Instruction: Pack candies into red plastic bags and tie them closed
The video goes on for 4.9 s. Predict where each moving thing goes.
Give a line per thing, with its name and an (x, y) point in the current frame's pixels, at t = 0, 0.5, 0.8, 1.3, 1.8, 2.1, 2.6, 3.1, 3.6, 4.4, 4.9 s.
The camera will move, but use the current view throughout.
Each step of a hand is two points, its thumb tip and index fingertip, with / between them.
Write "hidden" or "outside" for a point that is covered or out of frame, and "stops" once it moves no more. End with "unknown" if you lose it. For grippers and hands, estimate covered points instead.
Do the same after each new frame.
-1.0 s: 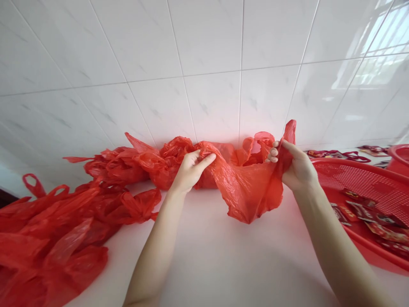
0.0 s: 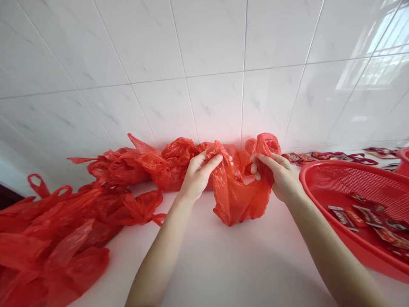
small red plastic bag of candies: (240, 196) (242, 201) (243, 202) (243, 203) (243, 203) (241, 200) (238, 196) (234, 195) (232, 195) (238, 193) (240, 194)
left hand: (224, 154)/(229, 157) (234, 159)/(240, 165) (237, 160)/(241, 167) (242, 167)/(247, 162) (238, 165)/(240, 169) (231, 164)/(234, 160) (223, 159)/(226, 156) (220, 157)/(223, 153) (219, 156)/(222, 152) (203, 150)/(208, 149) (200, 151)/(203, 155)
right hand: (257, 152)/(254, 162) (251, 156)/(254, 171) (249, 159)/(256, 174) (247, 168)/(252, 179) (242, 173)/(259, 181) (238, 180)/(250, 181) (235, 182)/(235, 169) (236, 181)/(247, 186) (233, 179)/(250, 185) (263, 148)/(259, 160) (270, 148)/(273, 162)

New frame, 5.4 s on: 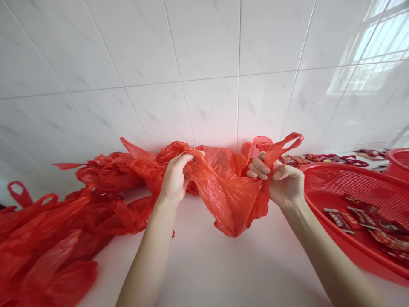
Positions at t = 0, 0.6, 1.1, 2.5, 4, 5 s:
small red plastic bag of candies: (234, 198) (235, 202) (236, 211) (211, 211) (236, 212) (233, 213)
left hand: (194, 156)/(196, 161) (194, 156)/(197, 161) (197, 157)/(203, 158) (199, 159)/(207, 159) (230, 191)/(229, 193) (223, 165)/(218, 156)
right hand: (273, 176)/(272, 167) (275, 177)/(275, 162) (287, 180)/(282, 163) (237, 194)/(225, 208) (253, 179)/(238, 183) (249, 192)/(233, 189)

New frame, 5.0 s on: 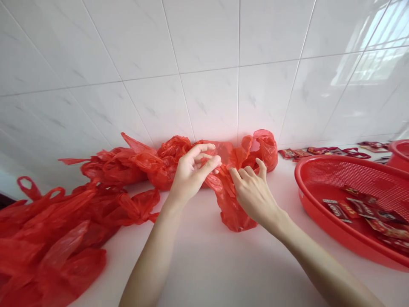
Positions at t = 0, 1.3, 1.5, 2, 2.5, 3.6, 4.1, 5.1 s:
left hand: (222, 157)/(217, 149) (227, 167)/(221, 170) (229, 167)/(214, 177) (231, 168)/(207, 180) (236, 182)/(234, 185) (229, 163)/(227, 177) (229, 169)/(230, 177) (216, 185)/(215, 184)
right hand: (248, 183)/(232, 181) (237, 183)/(228, 184) (236, 184)/(227, 183) (239, 185)/(228, 185) (239, 185)/(242, 191) (233, 178)/(234, 182) (238, 188)/(242, 192) (253, 192)/(256, 193)

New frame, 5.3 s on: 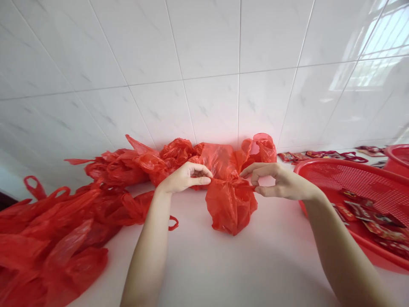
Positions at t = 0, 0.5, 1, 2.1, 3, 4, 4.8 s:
small red plastic bag of candies: (231, 203) (224, 196) (216, 187) (233, 204) (230, 203) (228, 215) (239, 202)
left hand: (213, 182)/(211, 182) (206, 173)/(203, 175) (201, 165)/(197, 167) (235, 169)/(234, 167) (222, 160)/(219, 156) (214, 159)/(209, 154) (223, 158)/(220, 147)
right hand: (256, 191)/(257, 192) (257, 190)/(258, 190) (256, 186)/(258, 187) (228, 191)/(222, 167) (220, 193)/(219, 186) (219, 205)/(217, 198) (241, 165)/(230, 165)

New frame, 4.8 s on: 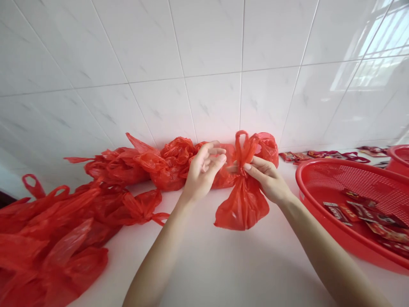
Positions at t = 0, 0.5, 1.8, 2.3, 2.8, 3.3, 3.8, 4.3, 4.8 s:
small red plastic bag of candies: (242, 202) (250, 195) (244, 200) (241, 203) (239, 200) (240, 200) (238, 204) (232, 211) (234, 209)
left hand: (226, 157)/(223, 146) (256, 176)/(261, 170) (243, 163)/(239, 160) (236, 160)/(235, 168) (233, 160)/(231, 168) (237, 159)/(239, 167) (236, 154)/(235, 172) (217, 146)/(230, 157) (223, 153)/(239, 157)
right hand: (244, 165)/(233, 165) (252, 160)/(240, 157) (241, 174)/(238, 180) (235, 186)/(236, 183) (242, 168)/(244, 174) (242, 167)/(243, 174) (236, 189)/(236, 181) (225, 202)/(229, 203) (225, 203)/(229, 201)

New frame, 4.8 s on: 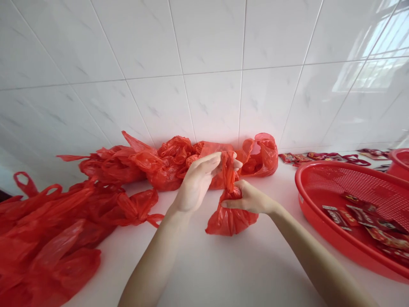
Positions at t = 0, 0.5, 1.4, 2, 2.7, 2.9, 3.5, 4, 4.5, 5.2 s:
small red plastic bag of candies: (231, 214) (229, 201) (237, 211) (237, 211) (235, 210) (233, 214) (228, 212) (229, 216) (226, 218) (225, 214)
left hand: (221, 155)/(237, 160) (225, 162)/(243, 151) (212, 147)/(227, 149) (215, 148)/(226, 152) (223, 157)/(237, 163) (225, 159)/(240, 163) (228, 160)/(244, 169) (240, 172)/(237, 180) (239, 179)/(235, 186) (231, 169)/(233, 174)
right hand: (222, 206)/(227, 203) (225, 184)/(226, 172) (226, 194)/(233, 194) (227, 186)/(235, 195) (223, 193)/(243, 193) (226, 197)/(232, 188) (236, 177)/(233, 166) (233, 186)/(231, 171) (232, 188)/(229, 171) (235, 186)/(240, 186)

